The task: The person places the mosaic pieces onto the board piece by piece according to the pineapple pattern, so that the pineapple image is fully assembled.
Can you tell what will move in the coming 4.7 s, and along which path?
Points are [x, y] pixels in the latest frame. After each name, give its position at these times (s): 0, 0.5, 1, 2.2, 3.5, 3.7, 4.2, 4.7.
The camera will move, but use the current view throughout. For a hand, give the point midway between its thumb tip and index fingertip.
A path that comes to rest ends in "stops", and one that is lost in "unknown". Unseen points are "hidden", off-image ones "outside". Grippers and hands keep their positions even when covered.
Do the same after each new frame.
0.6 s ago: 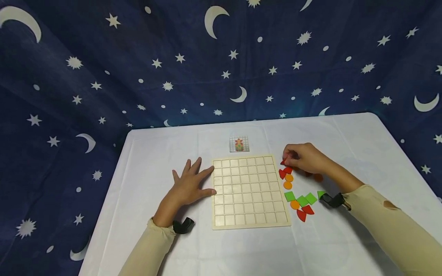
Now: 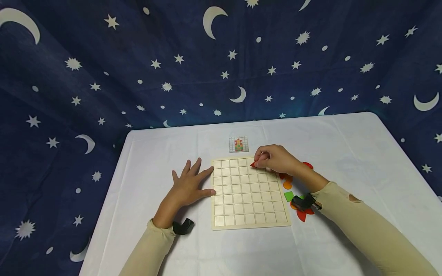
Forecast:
red triangle tile: [253, 165] [244, 170] stops
orange square tile: [296, 166] [296, 166] [296, 166] [296, 166] [290, 164] [280, 169] [253, 176] [246, 179]
right hand: [257, 164] [246, 169] [246, 171] [294, 157] [293, 166] [283, 168] [257, 175] [248, 178]

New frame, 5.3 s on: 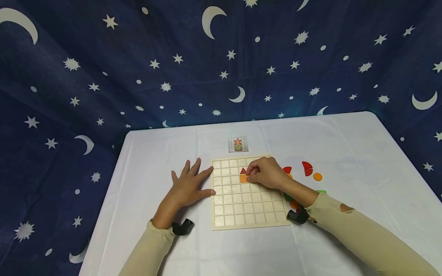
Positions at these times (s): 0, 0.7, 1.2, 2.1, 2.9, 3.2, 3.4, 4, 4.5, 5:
red quarter-circle tile: [287, 169] [287, 169] [288, 169] [265, 172] [253, 177] stops
right hand: [248, 179] [286, 166] [291, 172] [265, 171] [255, 177] [254, 178] [254, 178] [256, 178] [260, 173] [290, 166]

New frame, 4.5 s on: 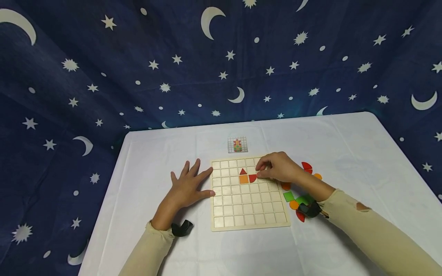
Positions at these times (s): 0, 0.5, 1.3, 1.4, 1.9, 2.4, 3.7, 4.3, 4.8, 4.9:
red quarter-circle tile: [281, 174] [281, 174] [281, 172] [277, 168] [249, 170] [235, 180] stops
right hand: [260, 174] [289, 166] [283, 173] [278, 171] [250, 170] [236, 179] [234, 180] [251, 168] [307, 168] [313, 172]

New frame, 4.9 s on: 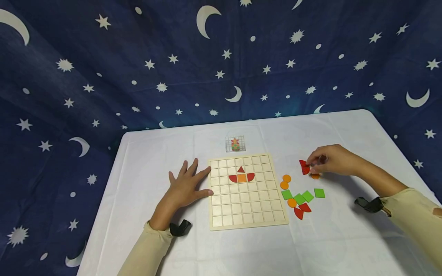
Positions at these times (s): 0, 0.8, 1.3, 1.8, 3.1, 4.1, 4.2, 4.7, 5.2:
orange round tile: [315, 176] [315, 173] [282, 173] [255, 179] [243, 187] stops
red quarter-circle tile: [305, 170] [305, 170] [305, 170] [305, 170] [305, 170] [305, 170] [305, 171] [302, 169] [296, 170]
red quarter-circle tile: [303, 163] [303, 163] [303, 163] [303, 163] [303, 163] [303, 163] [303, 163] [297, 161] [293, 161]
right hand: [310, 170] [317, 174] [284, 173] [257, 180] [245, 189] [307, 166] [308, 169] [305, 169] [298, 172]

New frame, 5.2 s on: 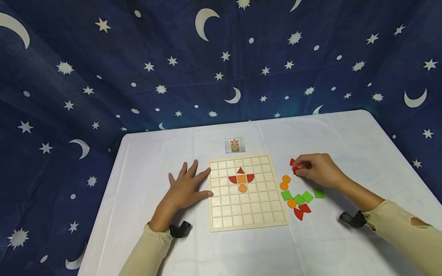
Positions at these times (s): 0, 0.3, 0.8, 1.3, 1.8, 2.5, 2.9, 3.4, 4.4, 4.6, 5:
red quarter-circle tile: [296, 170] [274, 177] [254, 185] [251, 187] stops
red quarter-circle tile: [292, 162] [293, 162] [293, 163] [293, 163] [293, 163] [293, 162] [287, 165] [261, 169] [234, 190] stops
right hand: [297, 172] [277, 177] [256, 185] [252, 189] [259, 187] [296, 162] [290, 167] [261, 170] [236, 190] [237, 189] [240, 186]

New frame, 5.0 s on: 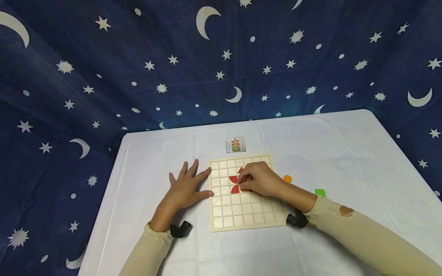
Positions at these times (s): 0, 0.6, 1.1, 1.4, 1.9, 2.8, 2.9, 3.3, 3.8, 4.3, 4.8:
green square tile: [288, 196] [288, 196] [288, 196] [288, 196] [288, 196] [288, 192] [289, 191] [290, 189] [288, 188] [263, 189] [247, 195]
right hand: [241, 186] [283, 166] [289, 181] [286, 185] [288, 190] [291, 195] [292, 194] [294, 191] [291, 191] [265, 189] [250, 196]

